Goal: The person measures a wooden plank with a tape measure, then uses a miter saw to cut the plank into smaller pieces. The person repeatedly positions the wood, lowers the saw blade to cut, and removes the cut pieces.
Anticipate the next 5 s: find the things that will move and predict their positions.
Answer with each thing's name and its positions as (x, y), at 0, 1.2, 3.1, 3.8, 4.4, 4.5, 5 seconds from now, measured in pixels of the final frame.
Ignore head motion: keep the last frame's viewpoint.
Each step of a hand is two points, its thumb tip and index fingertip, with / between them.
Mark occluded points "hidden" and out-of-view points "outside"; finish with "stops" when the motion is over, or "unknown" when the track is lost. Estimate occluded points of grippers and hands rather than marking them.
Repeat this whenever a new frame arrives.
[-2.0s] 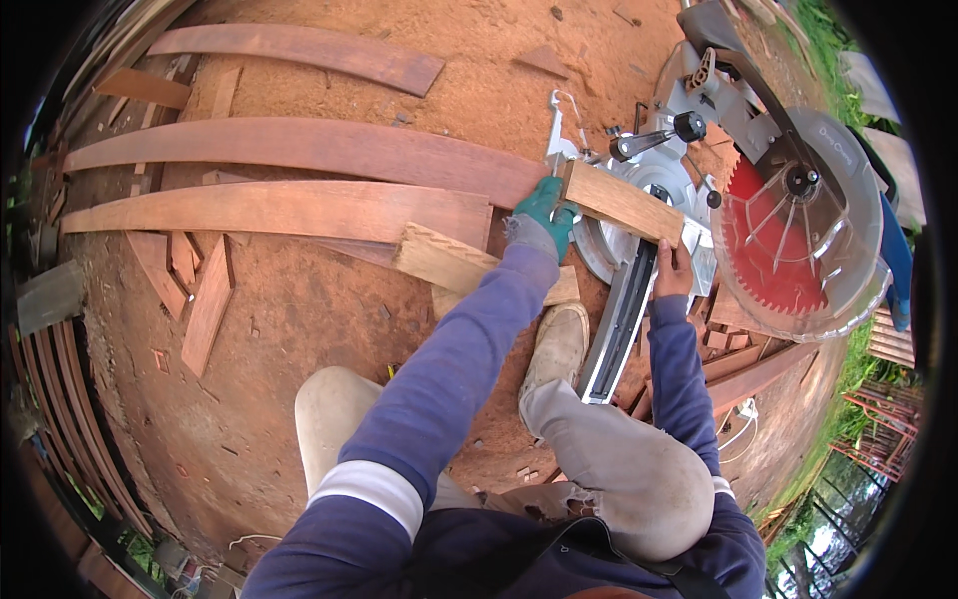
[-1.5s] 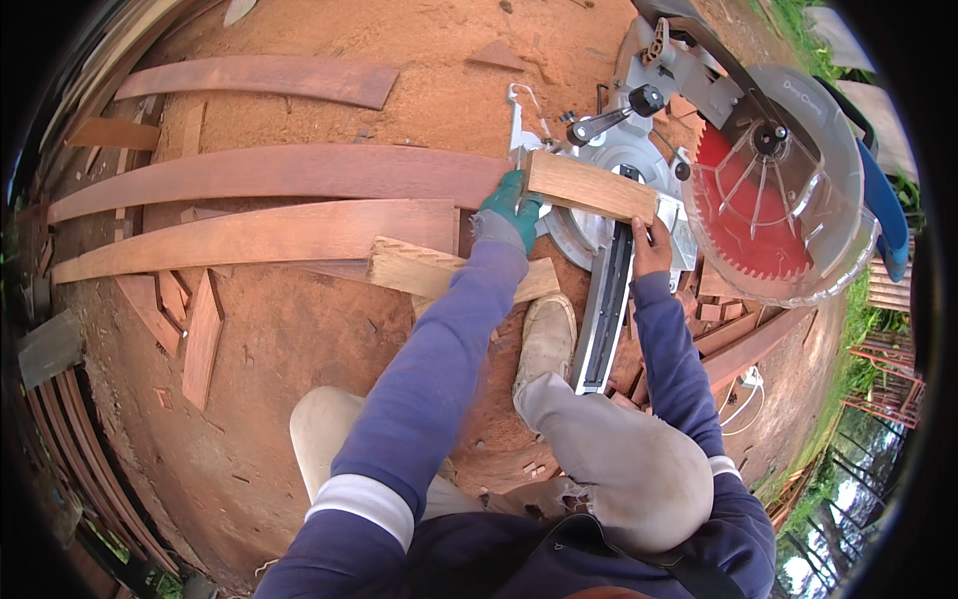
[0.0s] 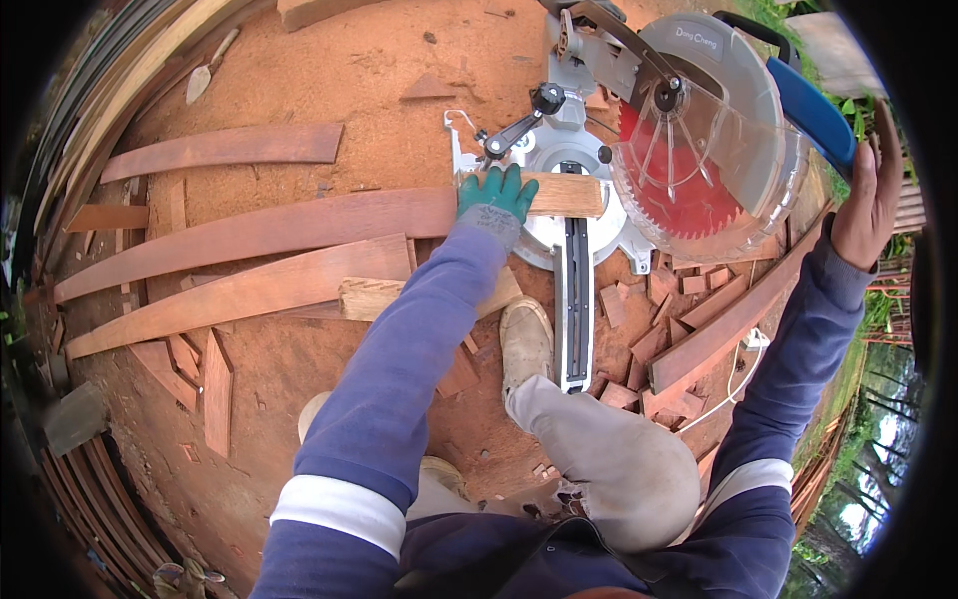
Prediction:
miter saw head with red blade and blue handle: (704, 132) (692, 170) (712, 124) (672, 185) (669, 185) (671, 182) (676, 181)
left hand: (510, 209)/(530, 182) (521, 253)/(519, 223) (504, 219)/(518, 190) (505, 220)/(516, 191) (463, 214)/(426, 168) (468, 223)/(440, 164) (476, 220)/(459, 173)
right hand: (868, 166)/(872, 133) (803, 248)/(838, 233) (865, 108)/(856, 88) (761, 257)/(773, 235) (765, 256)/(775, 236) (771, 254)/(780, 233) (784, 253)/(791, 229)

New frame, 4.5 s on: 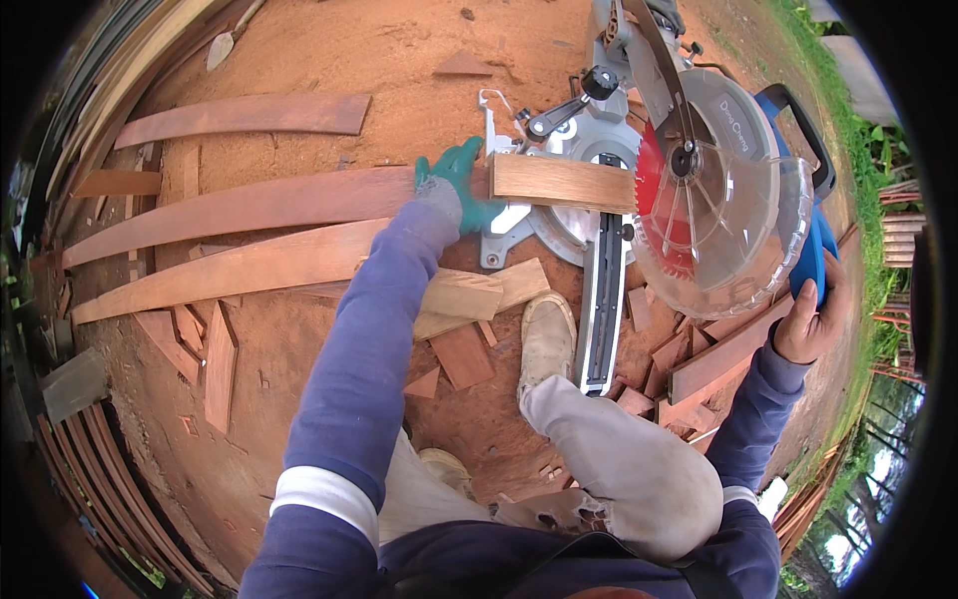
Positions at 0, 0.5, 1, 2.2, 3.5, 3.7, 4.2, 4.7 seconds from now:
left hand: (499, 208)/(473, 143) (506, 206)/(492, 155) (506, 207)/(492, 158) (503, 208)/(490, 160) (504, 206)/(490, 159) (505, 208)/(490, 160) (504, 208)/(489, 159) (477, 189)/(467, 142)
right hand: (813, 276)/(822, 255) (824, 277)/(832, 252) (820, 278)/(828, 253) (810, 283)/(821, 256) (812, 283)/(822, 258) (812, 283)/(820, 257) (788, 290)/(801, 269) (783, 289)/(796, 269)

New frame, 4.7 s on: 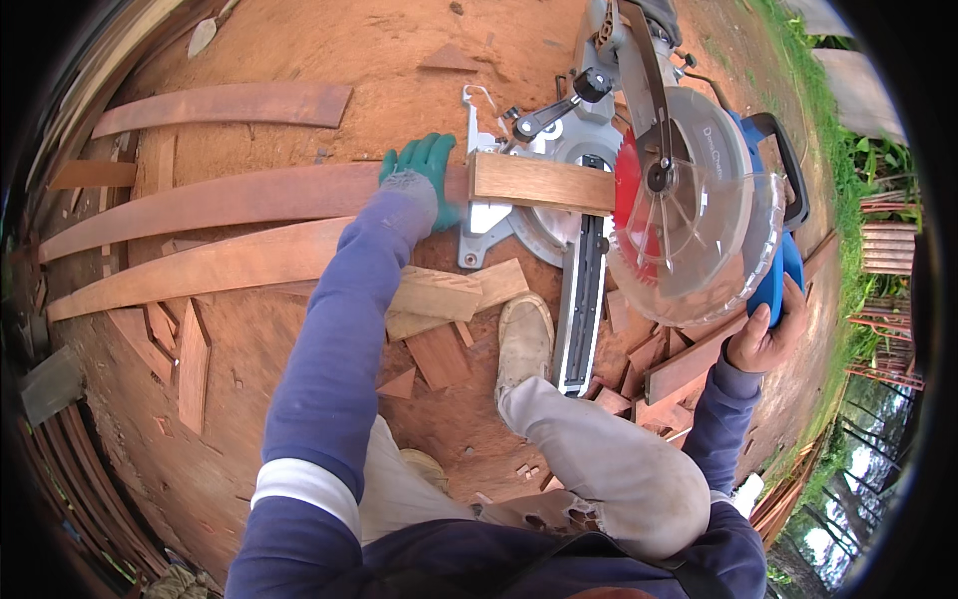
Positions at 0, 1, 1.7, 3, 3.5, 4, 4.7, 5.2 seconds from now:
miter saw head with red blade and blue handle: (693, 202) (721, 189) (720, 187) (718, 195) (721, 196) (722, 196) (720, 196) (715, 190)
black hold-down clamp with knob: (561, 106) (561, 106) (561, 106) (576, 142) (557, 154) (549, 162) stops
light wooden block with slotted edge: (543, 183) (546, 184) (547, 184) hidden hidden hidden (338, 229) (338, 229)
left hand: (458, 188)/(449, 139) (542, 210)/(549, 161) (535, 203)/(545, 158) (540, 146)/(555, 131) (510, 151)/(536, 132) (502, 161)/(530, 135) (502, 216)/(513, 182) (506, 195)/(518, 176)
right hand: (765, 298)/(778, 278) (827, 259)/(823, 236) (831, 256)/(825, 232) (828, 252)/(823, 234) (829, 253)/(825, 238) (826, 251)/(823, 238) (815, 261)/(816, 249) (812, 266)/(808, 246)

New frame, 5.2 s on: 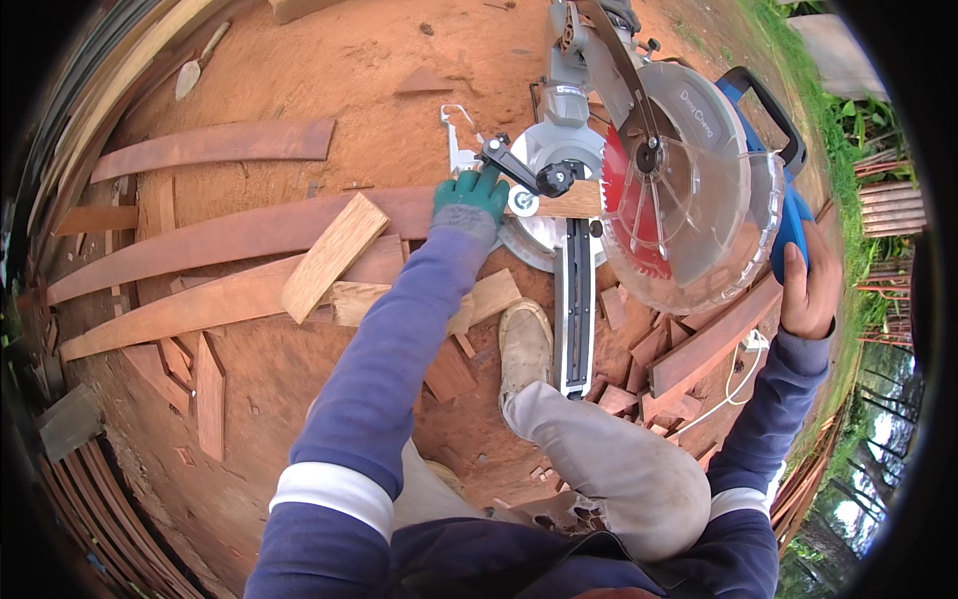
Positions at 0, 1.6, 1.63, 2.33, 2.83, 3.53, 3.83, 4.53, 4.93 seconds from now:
miter saw head with red blade and blue handle: (689, 180) (666, 197) (667, 198) (650, 196) (640, 196) (704, 146) (714, 133) (716, 147) (716, 147)
left hand: (491, 208)/(501, 188) (499, 210)/(509, 191) (499, 208)/(510, 189) (500, 199)/(511, 185) (499, 200)/(512, 185) (497, 197)/(506, 183) (491, 225)/(498, 194) (438, 395)/(427, 367) (431, 394)/(420, 367)
right hand: (795, 243)/(792, 223) (754, 274)/(750, 257) (753, 274)/(749, 257) (716, 282)/(722, 272) (693, 286)/(705, 255) (855, 168)/(837, 169) (875, 187)/(869, 174) (587, 219)/(594, 212) (592, 203)/(593, 209)

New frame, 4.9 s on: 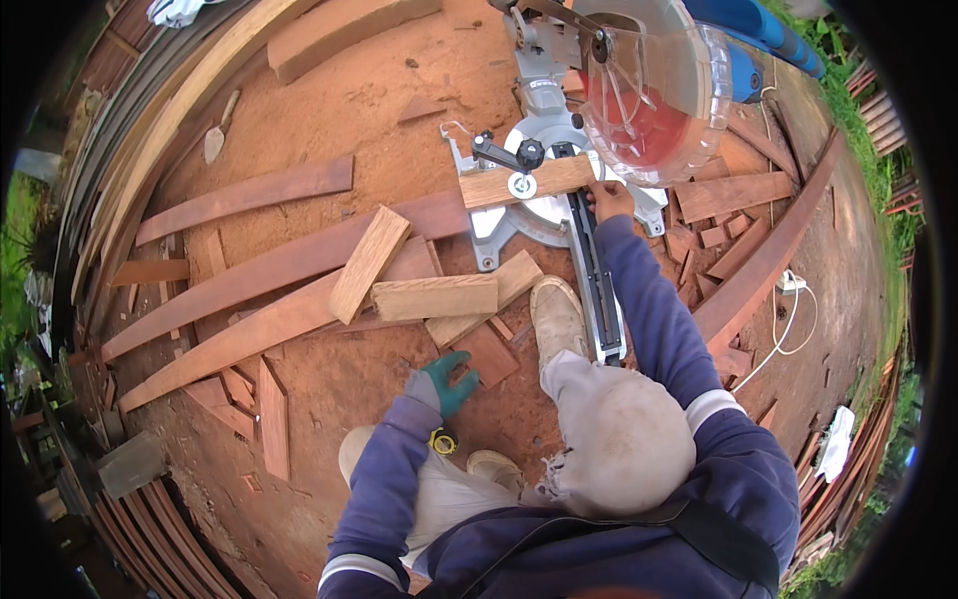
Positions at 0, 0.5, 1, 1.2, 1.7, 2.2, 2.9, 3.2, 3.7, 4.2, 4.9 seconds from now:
black hold-down clamp with knob: (507, 154) (507, 154) (507, 154) (507, 154) (507, 154) (507, 154) (507, 154) (507, 155) (504, 158) (513, 155) (510, 133)
light wooden block with slotted edge: (368, 264) (368, 264) (367, 263) (376, 275) (449, 350) (431, 350) stops
light wooden block with slotted edge: (434, 297) (434, 297) (473, 278) (512, 283) (493, 358) stops
small light wooden offcut: (590, 193) (643, 258) (665, 265) stops
left hand: (474, 376)/(463, 356) (395, 340)/(386, 340) (371, 306)/(339, 287) (384, 313)/(371, 304) (418, 377)/(413, 338) (442, 337)/(421, 320) (428, 294)/(432, 298) (428, 296)/(437, 302) stops
right hand: (593, 180)/(596, 185) (643, 259)/(645, 257) (530, 251)/(524, 238) (570, 249)/(562, 243) (539, 265)/(544, 253) (534, 261)/(537, 245) (535, 195)/(551, 176) (522, 165)/(547, 150) (536, 156)/(530, 128) (527, 183)/(536, 168) (528, 154)/(536, 150)

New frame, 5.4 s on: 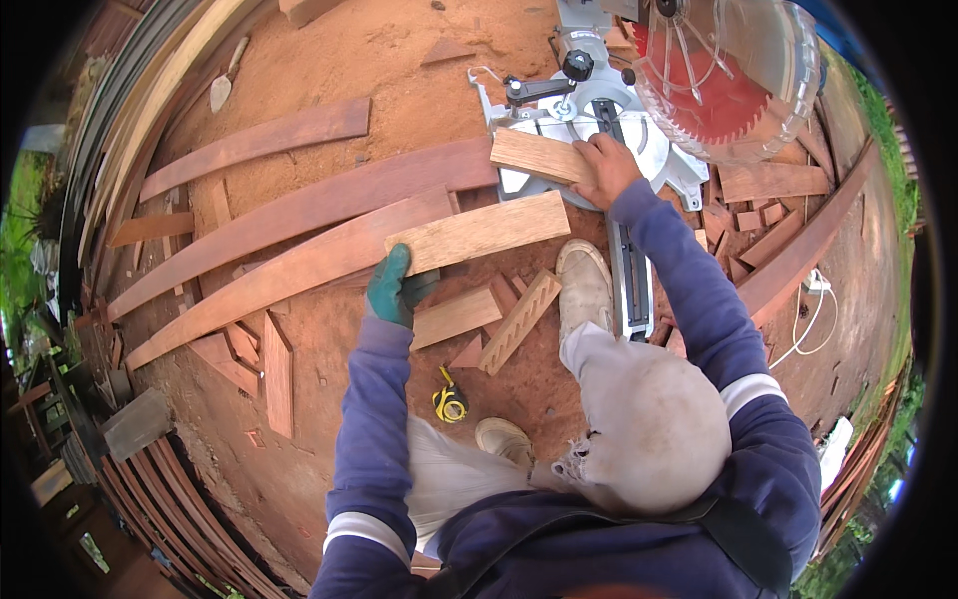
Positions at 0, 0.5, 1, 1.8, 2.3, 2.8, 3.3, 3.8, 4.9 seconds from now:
light wooden block with slotted edge: (452, 317) (452, 317) (452, 317) (452, 317) (452, 317) (452, 317) (449, 316) (456, 317) (570, 138)
light wooden block with slotted edge: (549, 159) (562, 267) (562, 267) (562, 267) (562, 267) (549, 268) (525, 248) (532, 239) hidden
longer tan wooden block: (477, 231) (547, 169) (551, 154) (558, 181) (572, 185) (571, 145) stops
left hand: (401, 246)/(414, 244) (479, 169)/(478, 177) (479, 184)/(479, 169) (482, 188)/(492, 187) (510, 217)/(515, 213) (409, 259)/(415, 254) (454, 338)/(435, 298) (459, 312)/(459, 298) (516, 167)/(495, 146)
right hand: (576, 184)/(578, 142) (615, 176)/(617, 169) (617, 160)/(623, 155) (626, 203)/(648, 164) (577, 213)/(557, 158) (585, 287)/(559, 251) (570, 246)/(549, 210) (588, 235)/(582, 214) (626, 149)/(640, 151)

